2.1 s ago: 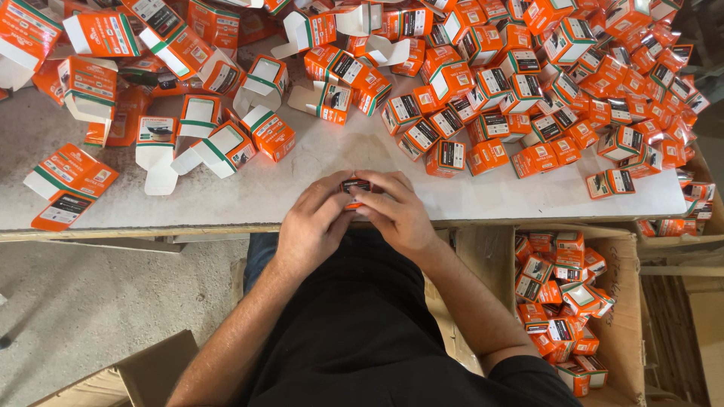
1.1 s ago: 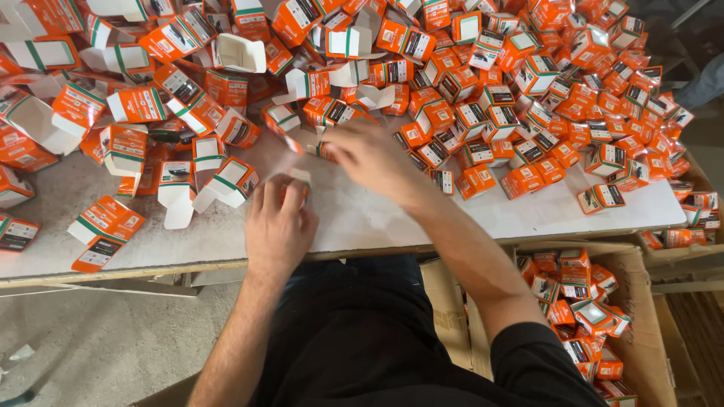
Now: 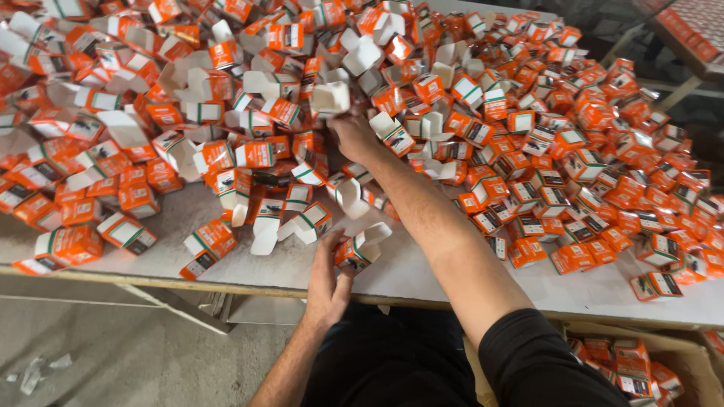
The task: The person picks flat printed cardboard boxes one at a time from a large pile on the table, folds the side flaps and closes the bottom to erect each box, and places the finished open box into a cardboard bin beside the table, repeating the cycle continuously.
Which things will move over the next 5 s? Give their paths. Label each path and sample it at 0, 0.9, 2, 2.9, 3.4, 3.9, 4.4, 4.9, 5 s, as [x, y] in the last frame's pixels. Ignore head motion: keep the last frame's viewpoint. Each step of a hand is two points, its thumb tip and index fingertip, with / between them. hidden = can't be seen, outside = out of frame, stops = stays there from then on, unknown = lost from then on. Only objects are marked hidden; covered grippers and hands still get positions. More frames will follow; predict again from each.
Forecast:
orange printed carton: [358, 250] [352, 253] [389, 272] [398, 269] [397, 275] stops
orange plastic packet: hidden [471, 263] [418, 280] [443, 278] [412, 277] [403, 279] [405, 275] hidden hidden
left hand: [347, 268]/[341, 228] [353, 280]/[364, 248] [367, 287]/[377, 270] [395, 293]/[391, 252] [398, 295]/[399, 257] [400, 299]/[398, 266] [398, 296]/[400, 272] [395, 295]/[391, 274] [395, 296]/[388, 275]
right hand: [329, 127]/[313, 119] [489, 230]/[465, 225] [408, 271]/[408, 259] [442, 288]/[452, 266] [420, 304]/[399, 285] [409, 274]/[408, 267] [408, 287]/[408, 257] [402, 280]/[412, 256] [406, 284]/[415, 253]

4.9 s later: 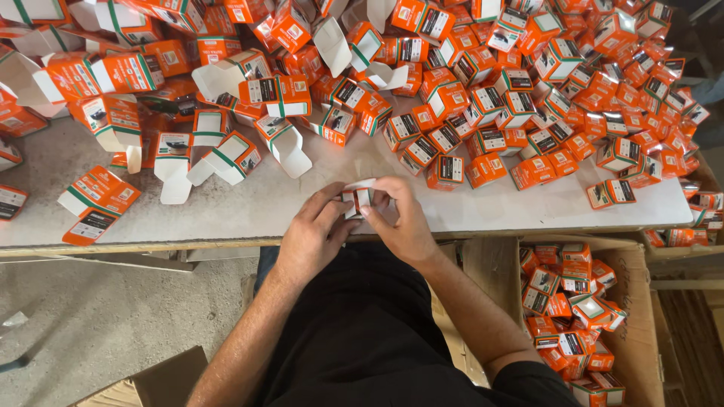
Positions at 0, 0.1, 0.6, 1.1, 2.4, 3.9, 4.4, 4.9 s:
orange printed carton: [358, 202] [359, 203] [356, 203] [378, 194] hidden hidden hidden hidden
orange printed carton: [281, 139] [281, 139] [281, 139] [281, 139] [292, 150] [351, 188] stops
orange plastic packet: hidden hidden hidden hidden hidden [376, 199] [374, 193] [354, 197]
left hand: [354, 223]/[348, 203] [355, 224]/[345, 204] [358, 226]/[350, 205] [201, 128]/[206, 116] [280, 151]/[301, 132] [351, 212]/[344, 176] [354, 221]/[353, 173] [355, 213]/[348, 176]
right hand: [361, 207]/[371, 180] [365, 211]/[372, 177] [364, 216]/[359, 202] [375, 207]/[378, 185] [333, 228]/[332, 212] [364, 207]/[380, 169] [375, 214]/[359, 191] [353, 201]/[354, 184]

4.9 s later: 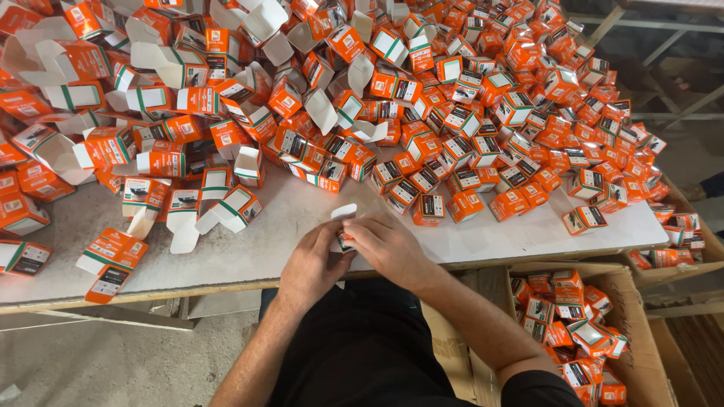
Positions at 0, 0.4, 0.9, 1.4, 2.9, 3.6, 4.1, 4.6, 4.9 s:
orange printed carton: [344, 235] [346, 234] [350, 236] [353, 248] [356, 247] [358, 248] [495, 128] hidden hidden
left hand: [351, 256]/[342, 221] [348, 257]/[340, 227] [346, 258]/[344, 237] [343, 260]/[329, 243] [352, 263]/[354, 248] [350, 275]/[349, 267] [277, 266]/[270, 246] [201, 150]/[202, 149] [195, 144]/[196, 144]
right hand: [348, 244]/[348, 228] [350, 247]/[353, 233] [357, 255]/[357, 224] [359, 263]/[353, 242] [365, 263]/[360, 249] [364, 267]/[359, 255] [495, 139]/[498, 129] [441, 179]/[442, 165] [363, 250]/[359, 236]

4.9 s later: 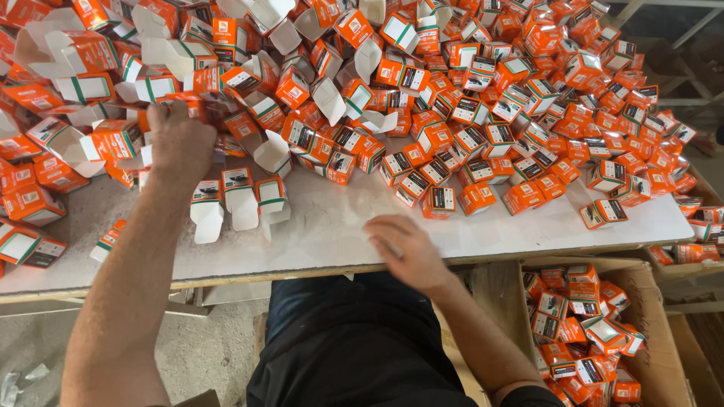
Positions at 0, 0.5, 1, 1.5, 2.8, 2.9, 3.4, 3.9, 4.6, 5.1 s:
orange printed carton: [270, 197] [270, 197] [287, 203] [343, 240] [349, 222] [347, 227] [357, 228] [361, 224] [362, 235] [408, 248]
orange plastic packet: [195, 111] [360, 232] [371, 248] [365, 251] [356, 222] [356, 232] [358, 235] hidden hidden hidden
left hand: [206, 135]/[206, 135] [331, 255]/[337, 240] [293, 205]/[297, 195] [334, 234]/[325, 238] [359, 251]/[350, 204] [358, 249]/[349, 207] [356, 253]/[348, 229] [359, 250]/[357, 226] [359, 255]/[349, 231] [256, 248]/[262, 228]
right hand: [372, 242]/[368, 228] [340, 249]/[337, 222] [370, 238]/[356, 218] [344, 253]/[351, 228] [369, 244]/[349, 225] [359, 243]/[348, 218] [362, 234]/[365, 226] [374, 244]/[365, 223] [368, 242]/[362, 228] [406, 260]/[405, 244]

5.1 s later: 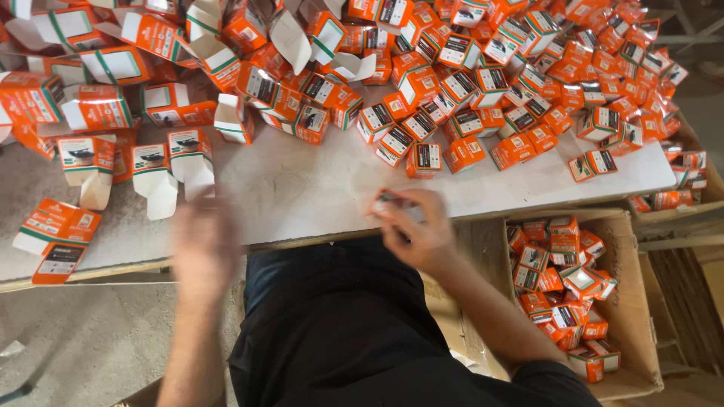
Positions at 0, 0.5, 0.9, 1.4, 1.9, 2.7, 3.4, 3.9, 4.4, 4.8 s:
orange printed carton: [390, 208] [472, 150] hidden hidden hidden hidden hidden hidden hidden hidden
orange printed carton: [189, 153] [189, 153] [189, 153] [205, 145] [249, 136] [321, 187] [323, 188] [323, 195] [330, 192] [329, 192]
orange plastic packet: hidden hidden [260, 198] [350, 195] [353, 191] [359, 186] [382, 194] [336, 195] [335, 197] hidden
left hand: [226, 215]/[230, 194] [139, 142]/[130, 154] [253, 183]/[252, 176] [232, 190]/[252, 170] [245, 137]/[235, 124] [329, 204]/[302, 193] [337, 209]/[318, 162] [340, 215]/[328, 166] [336, 217]/[327, 184] [333, 217]/[325, 194]
right hand: [389, 219]/[387, 204] [457, 162]/[461, 141] [350, 241]/[364, 183] [353, 185]/[340, 171] [338, 199]/[331, 173] [345, 183]/[346, 165] [370, 205]/[391, 170] [343, 199]/[333, 191] [341, 213]/[344, 188] [337, 213]/[337, 186]

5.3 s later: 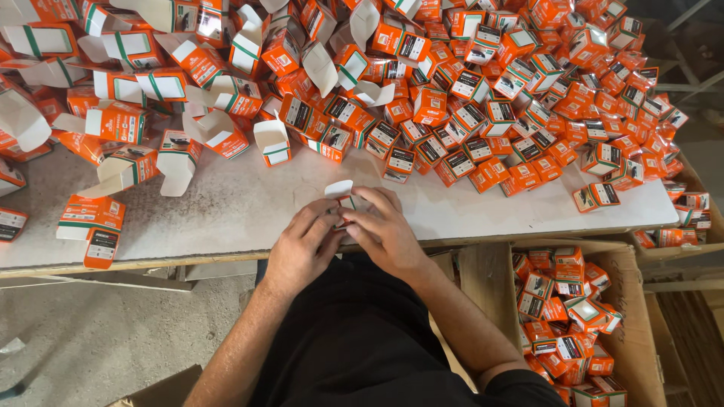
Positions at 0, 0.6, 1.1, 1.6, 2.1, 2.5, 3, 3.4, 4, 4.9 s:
orange printed carton: [344, 208] [345, 219] [345, 217] [462, 169] hidden hidden hidden hidden hidden hidden
orange printed carton: [92, 225] [92, 225] [92, 225] [92, 225] [92, 225] [92, 225] [92, 225] [85, 215] [336, 189] [337, 206]
orange plastic packet: hidden hidden hidden hidden hidden hidden [356, 217] [362, 208] [370, 198] [368, 240]
left hand: [342, 235]/[337, 217] [340, 239]/[323, 215] [339, 239]/[338, 226] [277, 227]/[277, 203] [165, 111]/[171, 104] [160, 53]/[162, 57] [305, 197]/[302, 182] [119, 212]/[67, 198] [318, 202]/[316, 183] [340, 244]/[340, 213]
right hand: [351, 231]/[346, 213] [349, 233]/[344, 213] [348, 230]/[345, 219] [463, 187]/[480, 165] [448, 189]/[448, 174] [395, 210]/[392, 196] [343, 216]/[338, 184] [346, 217]/[352, 211] [366, 203]/[363, 177] [344, 242]/[346, 212]

